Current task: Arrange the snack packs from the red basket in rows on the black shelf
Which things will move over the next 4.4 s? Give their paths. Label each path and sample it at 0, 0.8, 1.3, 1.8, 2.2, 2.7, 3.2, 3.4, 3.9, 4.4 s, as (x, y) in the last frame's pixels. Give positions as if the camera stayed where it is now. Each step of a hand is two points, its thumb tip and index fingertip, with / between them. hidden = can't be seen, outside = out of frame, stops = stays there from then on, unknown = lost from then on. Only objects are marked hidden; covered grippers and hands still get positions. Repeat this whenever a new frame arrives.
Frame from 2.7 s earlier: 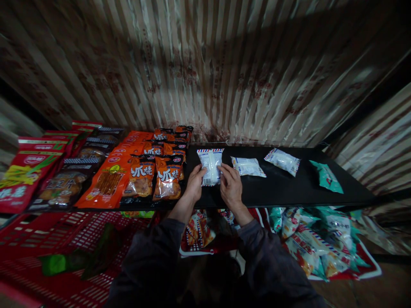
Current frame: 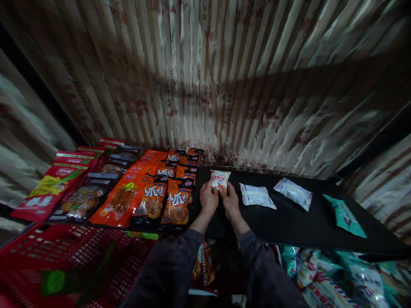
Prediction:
white snack pack with striped edges: (219, 181) (211, 166) stops
white snack pack with striped edges: (258, 196) (258, 196) (258, 196) (258, 196) (258, 196) (243, 198) (223, 201) (223, 200) (228, 196) (230, 194)
left hand: (215, 189)/(216, 178) (209, 173)/(206, 166) (209, 172)/(207, 168) (209, 174)/(206, 170) (228, 181)/(229, 177) (239, 193)/(239, 191) (217, 193)/(218, 193) (218, 192)/(220, 191) (218, 188)/(218, 181) (223, 191)/(217, 179)
right hand: (220, 188)/(225, 181) (211, 172)/(216, 166) (211, 172)/(212, 168) (211, 173)/(212, 167) (233, 179)/(232, 172) (246, 195)/(248, 191) (219, 212)/(223, 193) (227, 210)/(225, 193) (227, 204)/(228, 190) (230, 195)/(231, 188)

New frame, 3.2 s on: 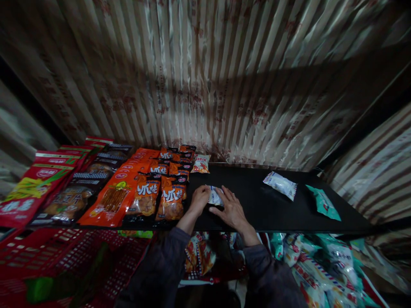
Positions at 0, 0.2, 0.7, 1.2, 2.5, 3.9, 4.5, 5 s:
white snack pack with striped edges: (216, 196) (217, 194) (221, 191) (223, 188) (220, 194) (220, 189) (218, 186) (214, 185)
left hand: (210, 189)/(211, 189) (211, 187)/(213, 187) (212, 183)/(210, 177) (216, 186)/(210, 175) (214, 189)/(209, 181) (210, 189)/(208, 180) (209, 186)/(208, 181) (216, 186)/(211, 178)
right hand: (213, 207)/(216, 189) (220, 204)/(218, 188) (220, 198)/(221, 185) (223, 190)/(223, 184) (224, 190)/(225, 188) (227, 188)/(225, 188) (224, 192)/(224, 182) (223, 192)/(221, 183)

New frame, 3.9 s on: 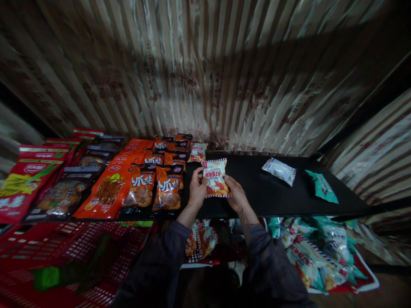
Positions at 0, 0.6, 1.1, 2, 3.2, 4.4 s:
white snack pack with striped edges: (216, 178) (214, 174) (210, 173) (208, 174) (212, 180) (212, 179)
left hand: (207, 178)/(204, 169) (206, 175)/(204, 170) (212, 174)/(207, 167) (207, 176)/(207, 168) (211, 174)/(211, 175) (211, 175)/(210, 174)

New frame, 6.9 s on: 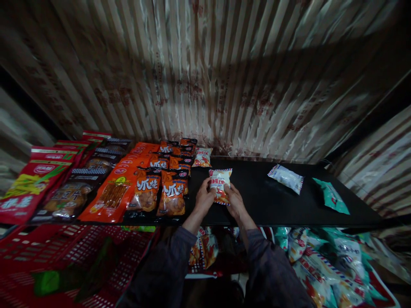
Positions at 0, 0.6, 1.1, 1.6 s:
white snack pack with striped edges: (220, 186) (211, 173) (205, 166) (204, 164)
right hand: (223, 183)/(223, 182) (216, 175)/(216, 172) (211, 170)/(211, 166) (211, 169)/(212, 165)

